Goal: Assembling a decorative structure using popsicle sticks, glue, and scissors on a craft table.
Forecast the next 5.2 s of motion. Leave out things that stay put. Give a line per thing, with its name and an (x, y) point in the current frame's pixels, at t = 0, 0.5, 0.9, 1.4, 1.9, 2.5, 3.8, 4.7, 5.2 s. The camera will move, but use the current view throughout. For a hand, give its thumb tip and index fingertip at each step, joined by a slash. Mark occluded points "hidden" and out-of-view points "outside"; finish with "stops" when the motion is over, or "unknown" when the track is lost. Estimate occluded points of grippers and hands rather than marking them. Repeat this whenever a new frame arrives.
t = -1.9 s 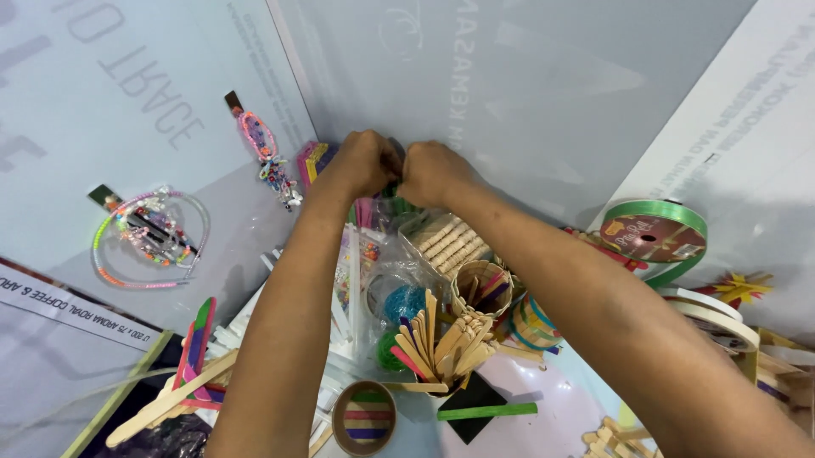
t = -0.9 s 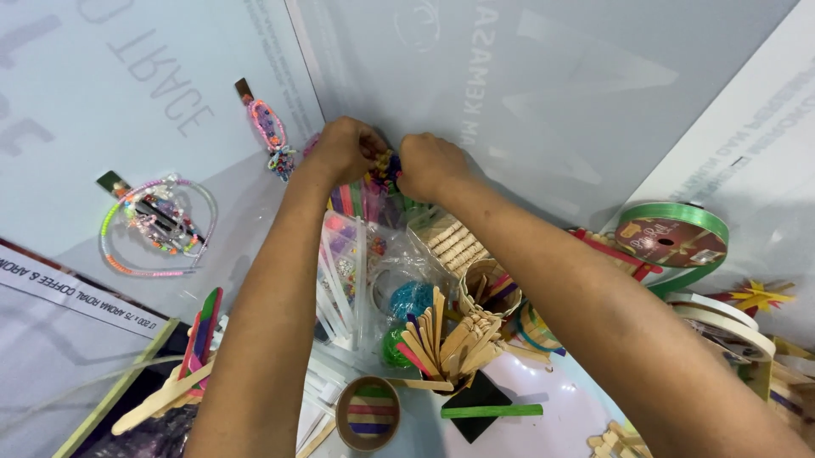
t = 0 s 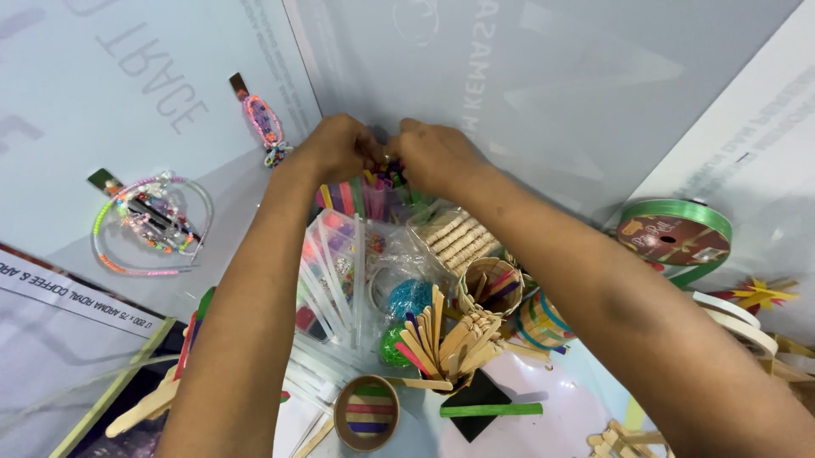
bunch of colored popsicle sticks: (387, 182) (380, 187) (378, 187) (378, 181) (379, 182) (396, 172) (446, 113) (548, 240) (564, 260)
left hand: (370, 167)/(381, 162) (359, 161)/(377, 152) (361, 159)/(377, 148) (358, 165)/(378, 152) (351, 166)/(377, 153) (366, 160)/(375, 150) (415, 156)/(390, 66) (549, 285)/(560, 233) (522, 260)/(524, 238)
right hand: (409, 169)/(406, 163) (399, 172)/(391, 177) (386, 179)/(373, 167) (387, 180)/(376, 159) (385, 180)/(380, 173) (385, 145)/(385, 143) (453, 60)/(437, 47) (548, 189)/(529, 183) (560, 193)/(542, 192)

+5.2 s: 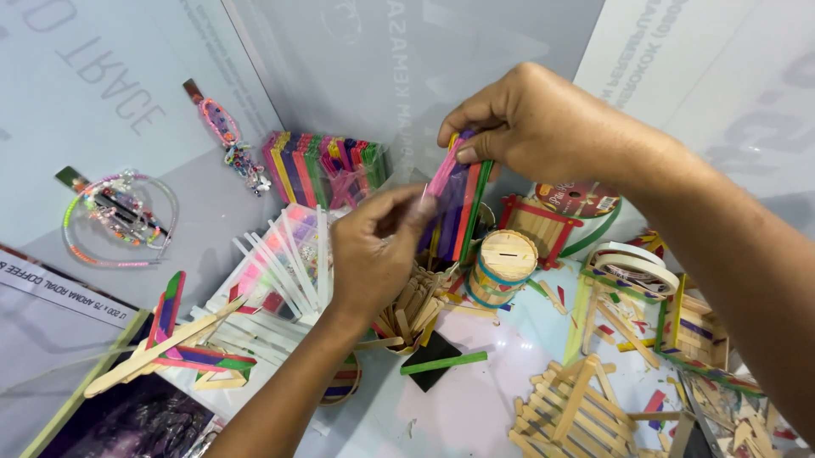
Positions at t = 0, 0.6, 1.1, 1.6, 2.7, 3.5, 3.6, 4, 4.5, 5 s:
bunch of colored popsicle sticks: (455, 197) (523, 188) (505, 200) (456, 207) (439, 237) (441, 246) stops
red popsicle stick: hidden hidden hidden hidden (441, 225) (428, 197) (435, 183) (606, 288) (665, 402) (611, 404)
left hand: (429, 205)/(434, 190) (396, 313)/(428, 296) (436, 422)/(481, 380) (479, 239)/(477, 196) (449, 269)/(435, 213) (415, 176)/(413, 166) (423, 165)/(418, 154) (566, 260)/(573, 259) (599, 321)/(592, 335) (595, 339)/(565, 368)
right hand: (460, 151)/(447, 152) (564, 141)/(552, 133) (539, 164)/(521, 162) (478, 182)/(454, 180) (438, 214)/(425, 207) (456, 211)/(448, 207) (484, 208)/(476, 208) (689, 344)/(679, 345) outside (694, 448)/outside

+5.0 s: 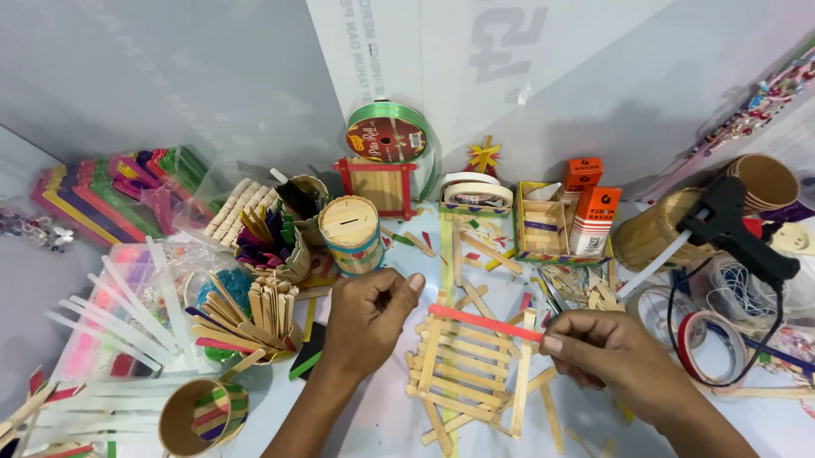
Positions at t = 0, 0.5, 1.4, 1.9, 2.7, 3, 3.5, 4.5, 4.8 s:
purple popsicle stick: hidden hidden hidden hidden hidden hidden (268, 234) (507, 350) (497, 349)
left hand: (420, 279)/(406, 316) (431, 300)/(420, 322) (430, 297)/(415, 321) (436, 293)/(419, 317) (248, 242)/(258, 227) (274, 263)/(280, 231) (259, 231)/(244, 182) (451, 323)/(446, 312) (439, 325)/(434, 311)
right hand: (543, 337)/(555, 363) (546, 328)/(541, 354) (544, 321)/(538, 346) (550, 323)/(539, 349) (593, 312)/(577, 349) (593, 311)/(577, 349) (602, 315)/(583, 346) (570, 363)/(560, 381) (561, 360)/(550, 381)

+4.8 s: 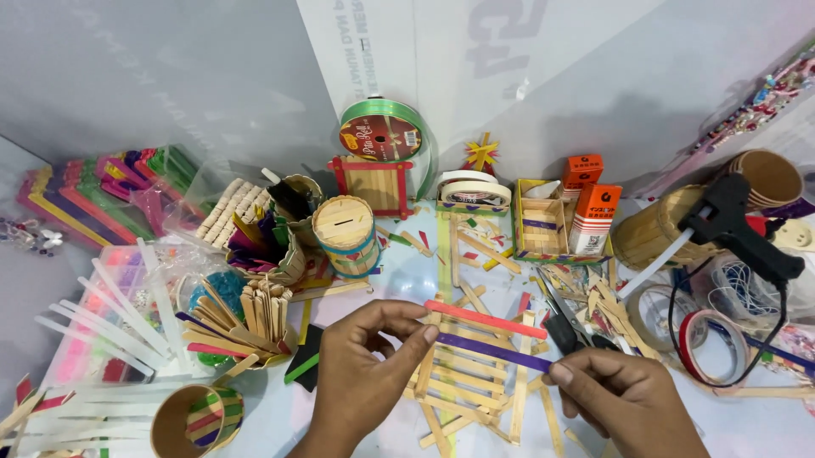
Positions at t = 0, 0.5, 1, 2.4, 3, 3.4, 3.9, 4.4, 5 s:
purple popsicle stick: (493, 351) (480, 339) stops
left hand: (433, 329)/(427, 315) (424, 319)/(411, 296) (429, 319)/(419, 293) (423, 315)/(424, 301) (426, 320)/(425, 300) (427, 317)/(426, 299) (336, 283)/(337, 274) (220, 237)/(222, 224) (226, 229)/(231, 222)
right hand: (557, 363)/(547, 384) (558, 363)/(554, 380) (562, 348)/(560, 369) (537, 357)/(545, 380) (539, 356)/(539, 371) (540, 353)/(540, 372) (561, 342)/(565, 371) (568, 338)/(566, 362) (571, 340)/(569, 364)

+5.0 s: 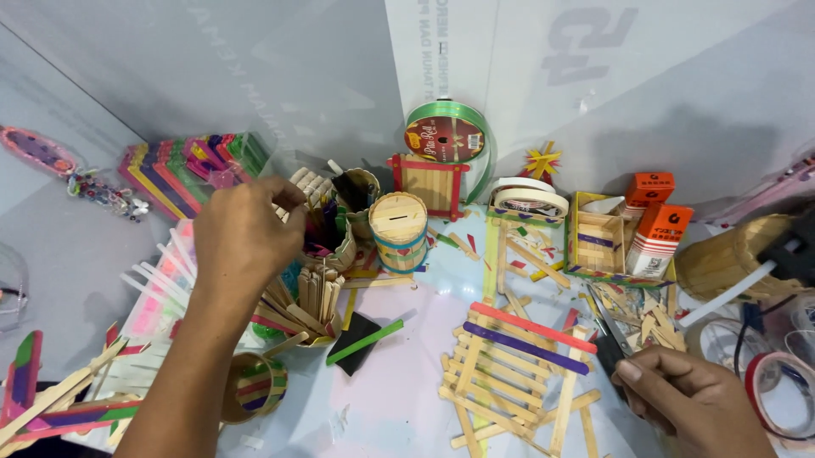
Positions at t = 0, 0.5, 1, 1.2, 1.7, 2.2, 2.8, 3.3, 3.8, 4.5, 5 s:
pink popsicle stick: hidden (321, 194) (533, 365) (533, 376) (524, 372) (524, 366) stops
green popsicle stick: hidden hidden hidden hidden hidden hidden hidden hidden hidden (300, 178) (509, 372)
left hand: (294, 213)/(299, 207) (265, 167)/(259, 163) (464, 316)/(451, 297) (470, 330)/(458, 320) (463, 340)/(450, 332) (464, 334)/(452, 326) (445, 320)/(442, 324) (345, 230)/(334, 223) (337, 221)/(339, 220) (270, 151)/(257, 128) (446, 321)/(439, 311)
right hand: (621, 363)/(616, 387) (631, 359)/(628, 382) (610, 415)/(596, 408) (602, 408)/(580, 410) (585, 399)/(579, 418) (586, 387)/(573, 405) (601, 387)/(587, 409) (624, 382)/(627, 413) (623, 380)/(624, 406) (629, 376)/(626, 404) unknown

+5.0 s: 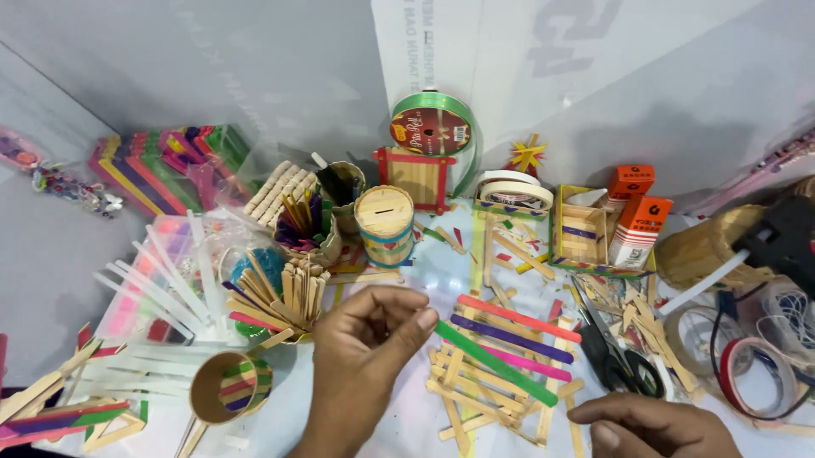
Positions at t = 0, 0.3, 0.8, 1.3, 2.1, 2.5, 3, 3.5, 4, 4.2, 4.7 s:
green popsicle stick: (494, 363) (493, 375) (492, 374) (493, 375) (500, 378) (502, 377) (492, 376) (288, 214) hidden hidden hidden
left hand: (431, 313)/(425, 304) (436, 335)/(428, 326) (434, 341)/(425, 337) (428, 347)/(433, 341) (429, 353)/(440, 353) (437, 356)/(442, 360) (414, 351)/(410, 362) (261, 197)/(257, 208) (320, 238)/(313, 231) (303, 225)/(301, 227) (278, 197)/(281, 201)

